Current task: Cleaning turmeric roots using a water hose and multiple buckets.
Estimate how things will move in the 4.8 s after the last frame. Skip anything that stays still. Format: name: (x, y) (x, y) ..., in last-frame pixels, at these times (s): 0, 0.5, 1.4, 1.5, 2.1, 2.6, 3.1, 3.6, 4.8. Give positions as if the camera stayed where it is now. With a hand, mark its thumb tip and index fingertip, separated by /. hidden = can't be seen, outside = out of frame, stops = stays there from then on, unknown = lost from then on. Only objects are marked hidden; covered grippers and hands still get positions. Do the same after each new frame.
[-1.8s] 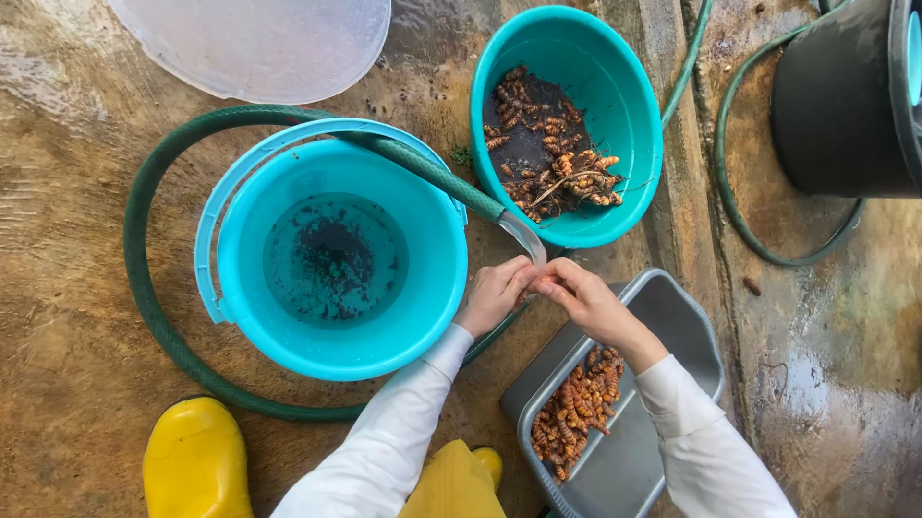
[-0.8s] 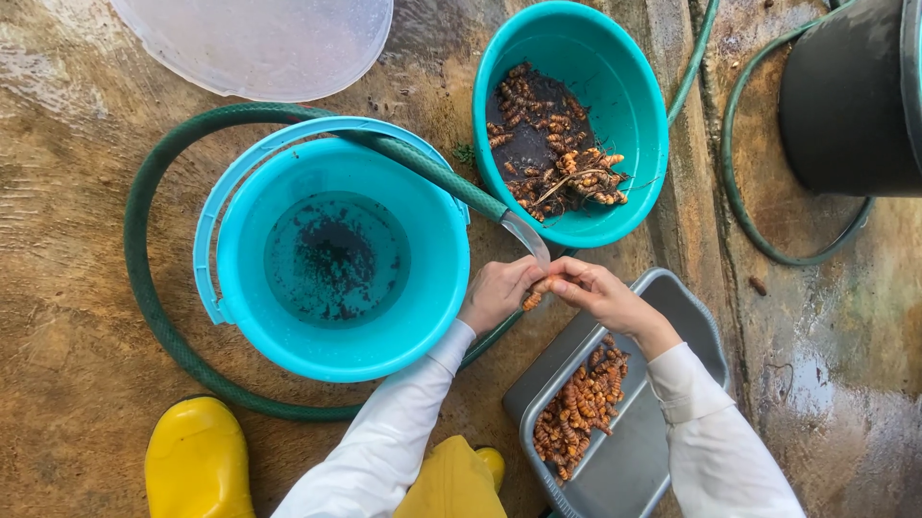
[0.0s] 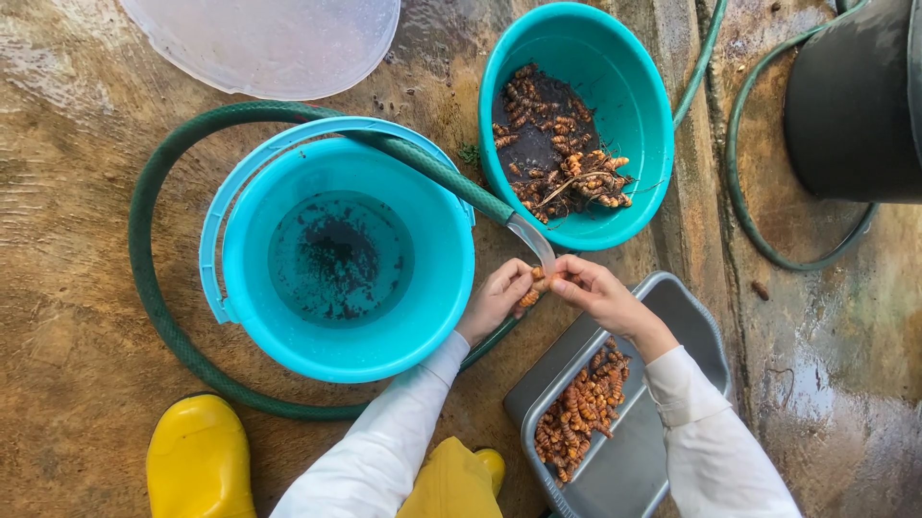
small turmeric root: (530, 292) (533, 268) (516, 266) (521, 278) (514, 255) (534, 268) (531, 282) (514, 280) hidden
left hand: (530, 275)/(534, 285) (513, 257)/(522, 259) (506, 254)/(527, 262) (507, 257)/(529, 266) (518, 257)/(519, 258) (509, 254)/(522, 259) (526, 260)/(525, 274) (508, 256)/(528, 262) (518, 274)/(518, 270)
right hand: (552, 286)/(548, 285) (556, 280)/(556, 268) (535, 261)/(526, 268) (545, 245)/(541, 254) (522, 284)/(526, 278) (543, 269)/(544, 271) (550, 278)/(543, 282) (534, 260)/(527, 271) (613, 241)/(609, 231)

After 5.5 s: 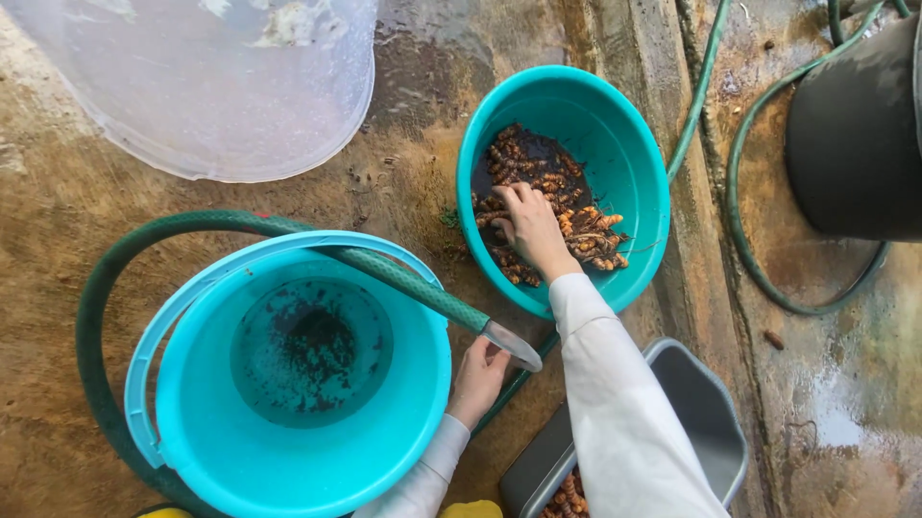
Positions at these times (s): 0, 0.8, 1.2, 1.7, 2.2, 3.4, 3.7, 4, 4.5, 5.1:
branched turmeric root: (490, 211) (509, 345) (526, 358) (519, 374) (523, 361) (536, 359) stops
left hand: (507, 350)/(508, 339) (520, 359)/(520, 350) (527, 364)/(523, 353) (507, 339)/(508, 348) (514, 342)/(513, 354) (525, 331)/(532, 346) (526, 329)/(526, 341) (527, 340)/(536, 357) (526, 351)/(534, 353) (525, 334)/(530, 357)
right hand: (498, 222)/(496, 188) (544, 351)/(540, 349) (533, 376)/(535, 333) (525, 370)/(521, 366) (530, 378)/(525, 374) (552, 363)/(552, 359) (546, 383)/(547, 377) (555, 366)/(556, 359) (540, 380)/(540, 361) (532, 391)/(526, 381)

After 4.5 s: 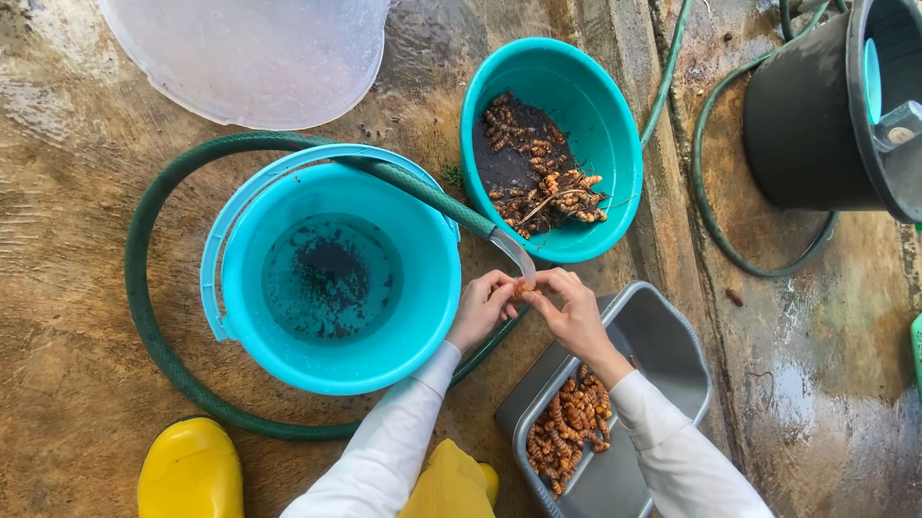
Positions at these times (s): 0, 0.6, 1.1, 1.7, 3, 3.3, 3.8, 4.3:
branched turmeric root: (519, 288) (518, 287) (517, 286) hidden hidden (524, 288) (556, 303) (564, 474)
left hand: (512, 287)/(519, 290) (511, 277)/(515, 299) (508, 276)/(525, 285) (518, 275)/(529, 295) (508, 268)/(508, 298) (514, 274)/(516, 292) (520, 266)/(526, 281) (586, 365)/(596, 361)
right hand: (527, 298)/(526, 282) (520, 303)/(515, 293) (534, 289)/(528, 277) (527, 286)/(531, 274) (515, 289)/(518, 268) (538, 271)/(542, 279) (567, 301)/(561, 304) (618, 355)/(615, 333)

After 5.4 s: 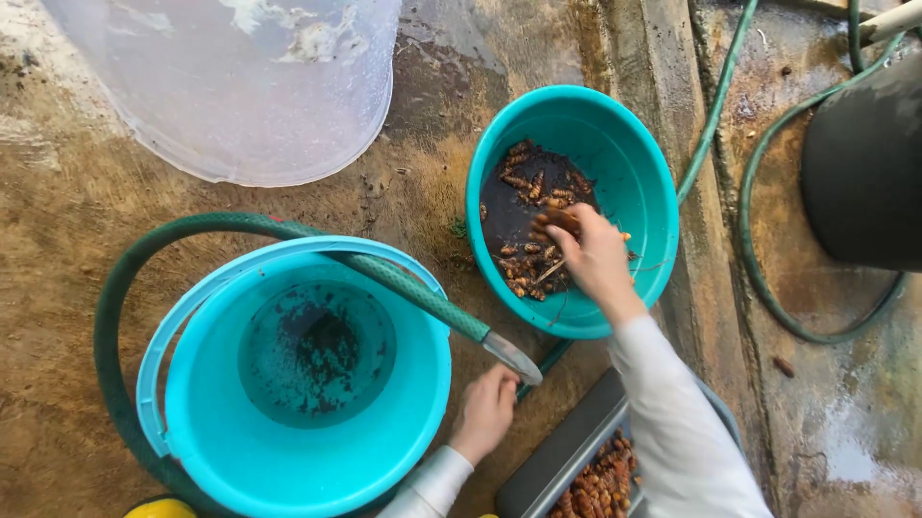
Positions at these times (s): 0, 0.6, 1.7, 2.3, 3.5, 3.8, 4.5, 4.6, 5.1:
knobbly turmeric root cluster: (559, 222) (506, 377) (527, 389) (522, 372) (529, 362) (545, 373) (538, 385) (543, 375) (541, 374)
left hand: (512, 384)/(511, 383) (521, 383)/(514, 380) (511, 356)/(527, 362) (533, 371)/(528, 367) (535, 368)/(531, 357) (539, 374)/(528, 371) (534, 369)/(537, 361) (539, 378)/(535, 361) (524, 350)/(532, 351)
right hand: (551, 231)/(565, 213) (532, 376)/(527, 365) (533, 402)/(529, 363) (540, 380)/(536, 370) (550, 381)/(556, 373) (544, 389)/(543, 355) (556, 374)/(543, 356) (543, 378)/(543, 366) (553, 368)/(556, 365)

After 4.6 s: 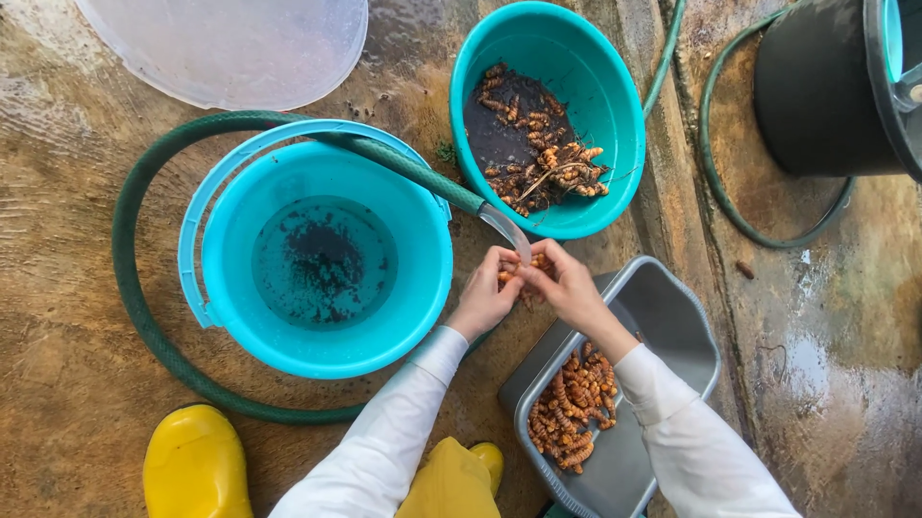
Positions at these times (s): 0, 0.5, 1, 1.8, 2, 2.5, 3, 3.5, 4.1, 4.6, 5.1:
knobbly turmeric root cluster: (524, 270) (522, 270) (522, 267) (528, 267) (535, 272) (539, 275) (514, 259) (501, 264) (507, 272) (512, 267) (497, 276)
left hand: (521, 276)/(516, 262) (506, 254)/(513, 255) (505, 253)/(507, 239) (521, 272)/(523, 268) (518, 267)/(516, 270) (514, 260)/(515, 253) (500, 249)/(516, 257) (490, 259)/(500, 246) (508, 262)/(507, 258) (512, 256)/(512, 255) (484, 252)/(490, 257)
right hand: (524, 269)/(523, 261) (531, 256)/(535, 256) (541, 267)/(533, 257) (538, 273)/(541, 271) (532, 283)/(534, 267) (544, 282)/(545, 260) (519, 275)/(524, 258) (503, 245)/(504, 258) (518, 258)/(521, 254) (539, 257)/(532, 260) (498, 267)/(493, 261)

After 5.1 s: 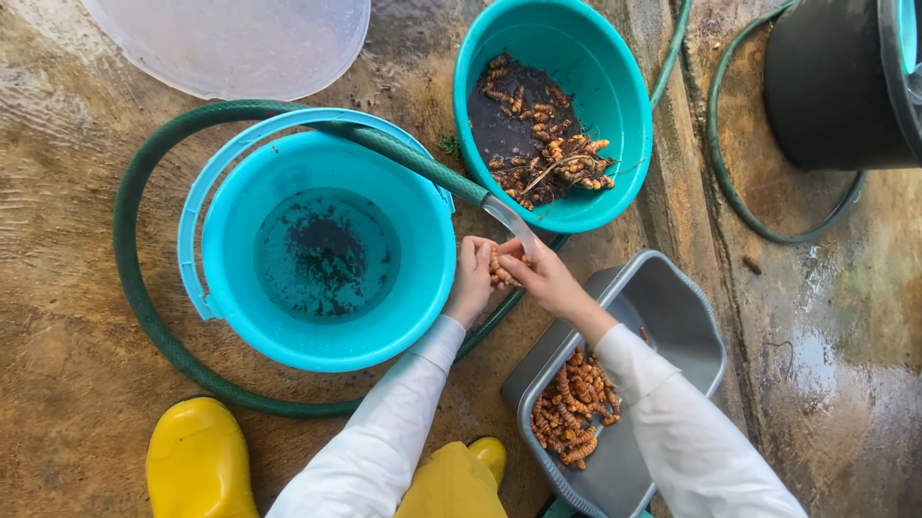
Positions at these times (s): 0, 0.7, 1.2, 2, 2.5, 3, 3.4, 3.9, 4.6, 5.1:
knobbly turmeric root cluster: (501, 269) (511, 267) (581, 436) hidden hidden hidden hidden hidden hidden hidden
large turmeric clump with stem: (579, 163) (579, 163) (579, 163) (590, 158) (613, 203) (487, 299) stops
muddy turmeric root with rootlets: hidden hidden hidden (535, 166) (535, 166) (535, 166) (516, 163) (540, 151) (544, 179) (502, 255)
left hand: (488, 244)/(494, 249) (505, 248)/(506, 254) (521, 272)/(519, 266) (511, 266)/(508, 258) (495, 252)/(492, 251) (488, 238)/(485, 236) (505, 256)/(510, 246) (501, 253)/(503, 247) (484, 241)/(487, 239) (492, 245)/(503, 242)
right hand: (503, 259)/(497, 254) (516, 263)/(526, 254) (616, 299)/(604, 290) (628, 134)/(635, 142) (657, 187)/(664, 196) (536, 271)/(524, 268) (524, 156)/(513, 135) (559, 136)/(553, 117) (539, 179)/(548, 173) (513, 240)/(507, 235)

